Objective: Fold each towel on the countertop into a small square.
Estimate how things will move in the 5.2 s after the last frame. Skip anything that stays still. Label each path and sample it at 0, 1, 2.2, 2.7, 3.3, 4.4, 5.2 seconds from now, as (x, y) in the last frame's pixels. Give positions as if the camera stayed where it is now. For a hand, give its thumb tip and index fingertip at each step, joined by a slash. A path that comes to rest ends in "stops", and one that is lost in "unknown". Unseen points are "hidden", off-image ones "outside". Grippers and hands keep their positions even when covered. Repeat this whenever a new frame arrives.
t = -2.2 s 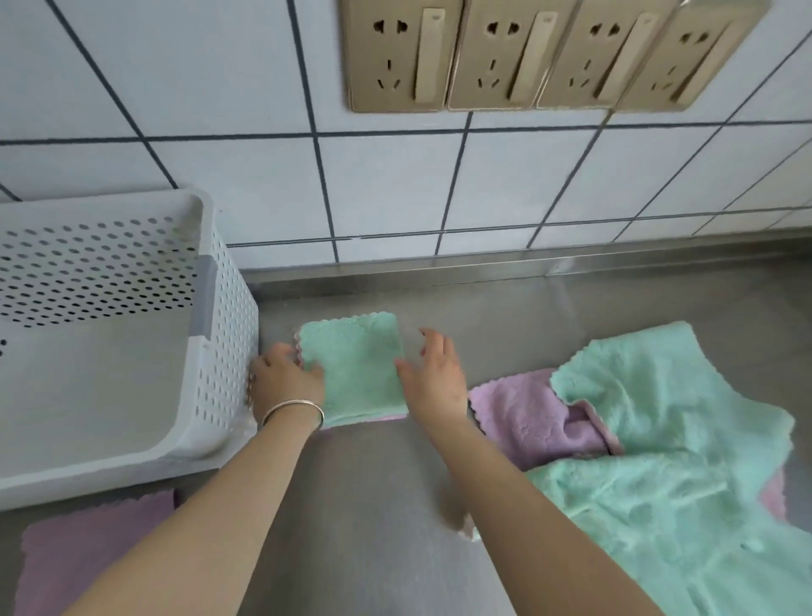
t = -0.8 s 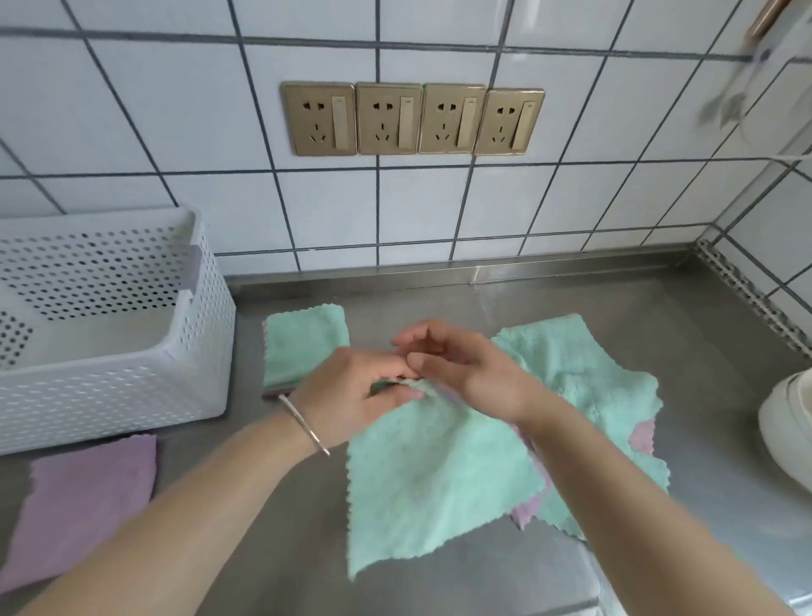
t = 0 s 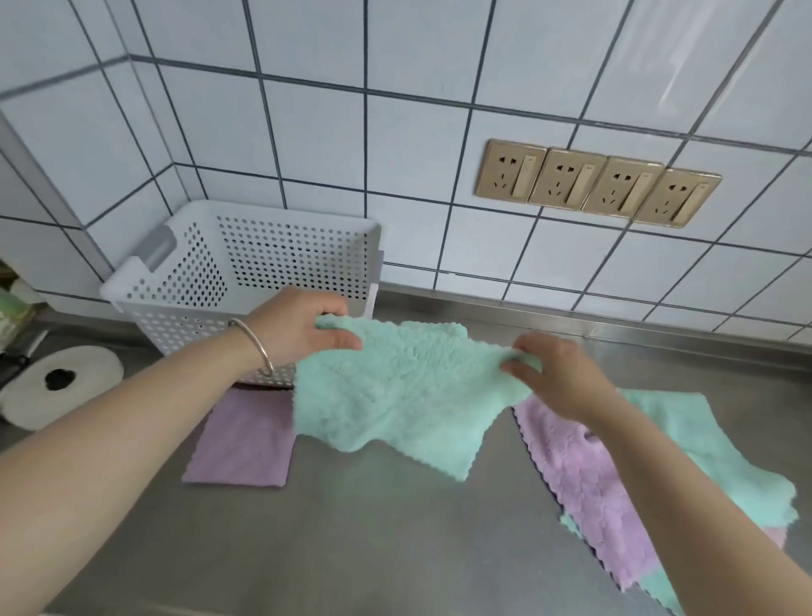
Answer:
green and pink towel: (406, 387) (427, 539) (428, 496) (430, 492) (424, 496) (376, 480) (380, 482)
left hand: (369, 342)/(335, 337) (341, 513)/(336, 532) (354, 443)/(339, 446) (451, 521)/(454, 484) (473, 528)/(486, 475) (346, 465)/(349, 435) (355, 443)/(350, 448)
right hand: (502, 358)/(513, 364) (507, 561)/(520, 576) (499, 465)/(516, 483) (514, 524)/(532, 533) (508, 543)/(514, 555) (381, 568)/(385, 491) (374, 573)/(387, 496)

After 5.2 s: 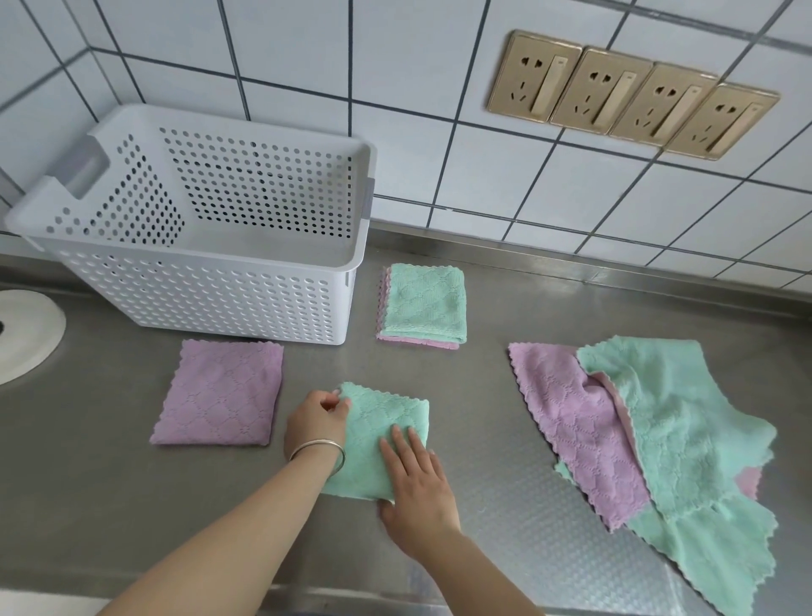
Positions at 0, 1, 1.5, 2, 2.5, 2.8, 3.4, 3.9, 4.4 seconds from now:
green and pink towel: (374, 439) (377, 446) (295, 404) (229, 394) (224, 394) (215, 389) stops
green and pink towel: (679, 417) (679, 417) (679, 417) (679, 417) (679, 417) (679, 417) (702, 399) (715, 374) (557, 269)
left hand: (345, 397)/(339, 403) (349, 431)/(321, 435) (255, 387)/(236, 396) (195, 380)/(175, 387) (193, 384)/(168, 370) (395, 371)/(396, 355) (625, 425)/(655, 415) (642, 321)/(652, 323) (452, 153)/(468, 149)
right hand: (369, 526)/(380, 451) (406, 455)/(422, 448) (329, 421)/(338, 423) (259, 399)/(272, 398) (279, 404)/(288, 405) (500, 426)/(499, 417) (662, 446)/(651, 453) (774, 401)/(786, 407) (732, 257)/(712, 246)

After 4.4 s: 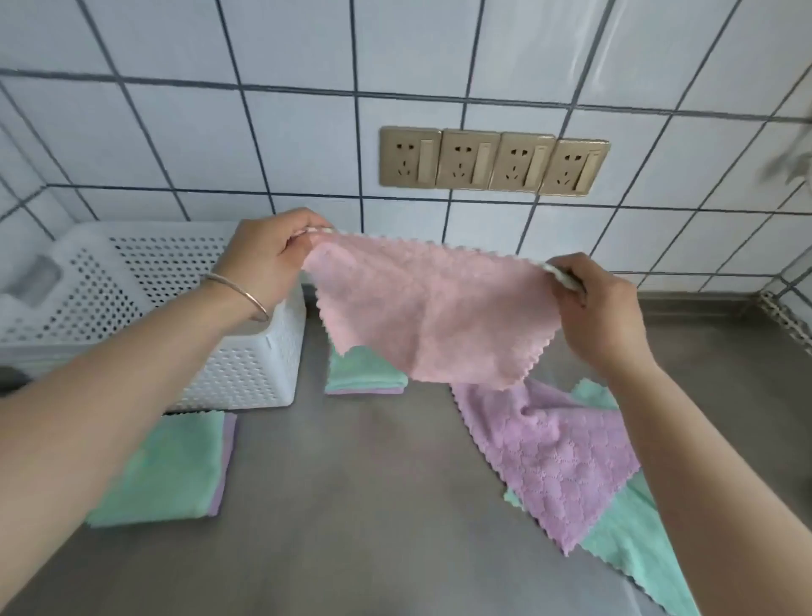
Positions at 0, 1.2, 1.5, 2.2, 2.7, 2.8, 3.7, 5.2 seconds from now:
green and pink towel: (431, 309) (348, 522) (352, 521) (355, 517) (357, 515) (356, 515) (294, 518) (365, 338)
left hand: (316, 232)/(333, 226) (263, 473)/(269, 474) (268, 469)/(268, 470) (282, 506)/(284, 479) (372, 548)/(381, 486) (379, 547)/(382, 484) (271, 490)/(263, 499) (339, 345)/(342, 325)
right hand: (559, 278)/(543, 271) (439, 478)/(439, 477) (441, 476)/(442, 478) (457, 487)/(472, 485) (444, 538)/(441, 558) (442, 539)/(442, 539) (296, 603)/(315, 521) (391, 338)/(392, 345)

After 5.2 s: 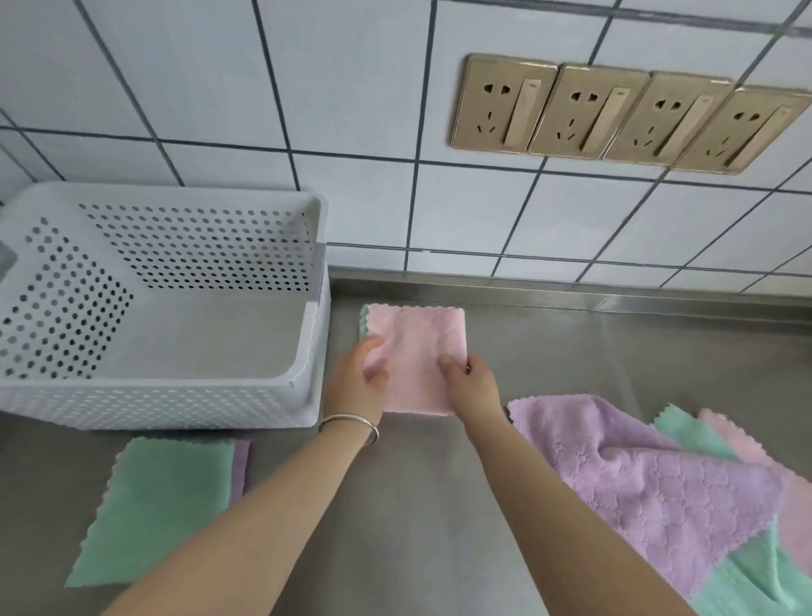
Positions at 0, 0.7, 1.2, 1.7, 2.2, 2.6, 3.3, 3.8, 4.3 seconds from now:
purple and grey towel: (653, 489) (653, 489) (638, 484) (654, 449) (520, 368) (423, 586) (419, 591) (415, 582) (414, 577)
left hand: (381, 364)/(383, 335) (398, 396)/(383, 361) (546, 536)/(559, 495) (631, 409)/(623, 399) (383, 308)/(403, 299) outside (314, 556)/(312, 549) (315, 536)/(305, 529) outside/(440, 583)
right hand: (446, 355)/(447, 364) (514, 455)/(523, 449) (620, 540)/(613, 540) (799, 486)/(795, 467) (783, 412)/(764, 406) outside (533, 560)/(534, 582) (525, 539)/(553, 579) outside/(556, 608)

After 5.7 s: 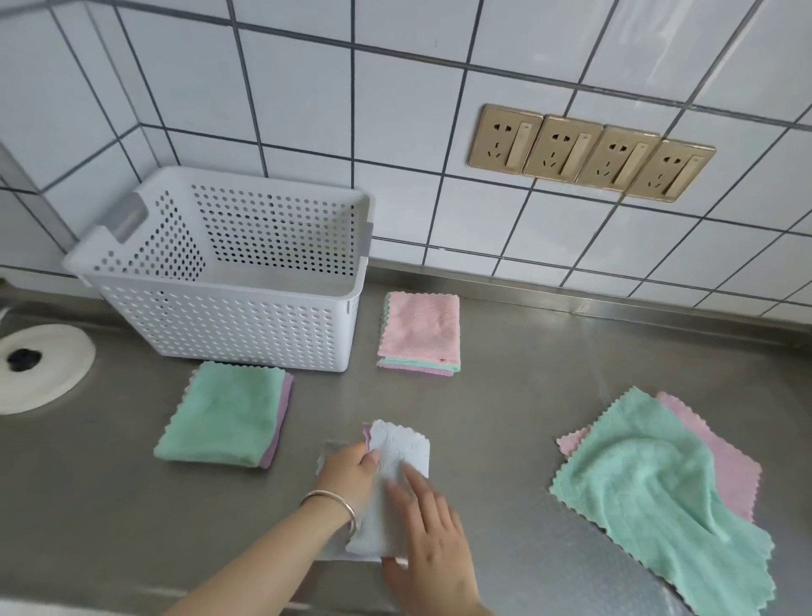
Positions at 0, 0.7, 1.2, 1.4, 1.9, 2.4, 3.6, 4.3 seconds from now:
purple and grey towel: (384, 492) (363, 497) (371, 503) (361, 486) (227, 405) (226, 418) hidden hidden
green and pink towel: (660, 498) (660, 498) (660, 498) (660, 498) (660, 498) (660, 498) (655, 498) (687, 421)
left hand: (372, 451)/(368, 474) (331, 467)/(326, 474) (350, 498)/(323, 499) (326, 470)/(312, 481) (188, 391)/(176, 393) (193, 421)/(201, 393) (597, 522)/(599, 497) (671, 342)/(657, 339)
right hand: (390, 566)/(388, 488) (370, 586)/(370, 482) (406, 513)/(419, 478) (391, 493)/(405, 464) (253, 406)/(277, 381) (263, 426)/(254, 405) (611, 536)/(604, 529) (796, 441)/(783, 426)

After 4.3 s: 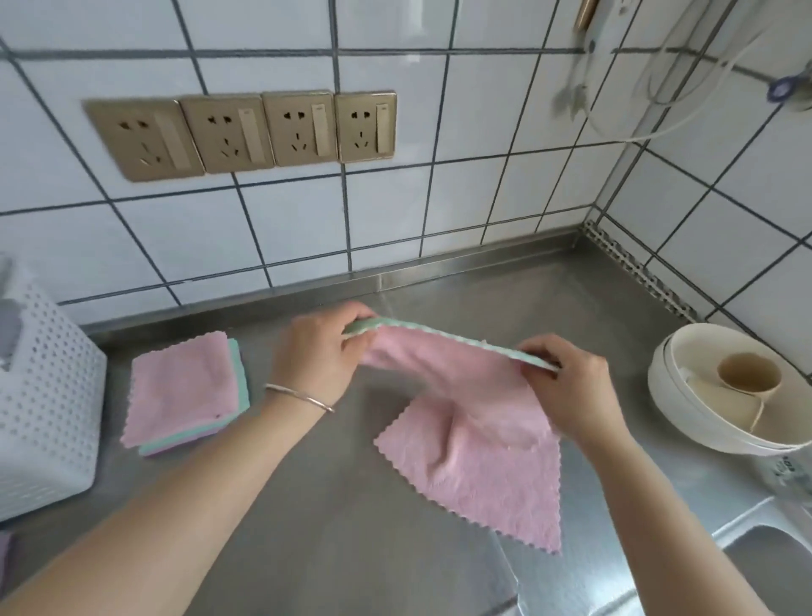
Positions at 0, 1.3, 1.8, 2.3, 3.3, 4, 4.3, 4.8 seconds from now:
green and pink towel: (463, 375) (302, 558) (297, 540) (299, 542) (291, 534) (258, 534) (247, 530) (233, 546)
left hand: (373, 326)/(376, 321) outside (79, 574)/(92, 576) (85, 557)/(89, 561) (244, 597)/(251, 516) (199, 522)/(191, 531) (89, 559)/(85, 590) (63, 595)/(73, 582)
right hand: (530, 366)/(516, 357) (329, 597)/(315, 607) (312, 496)/(317, 505) (310, 483)/(321, 481) (321, 562)/(321, 577) (189, 608)/(178, 589) outside/(126, 584) outside/(148, 586)

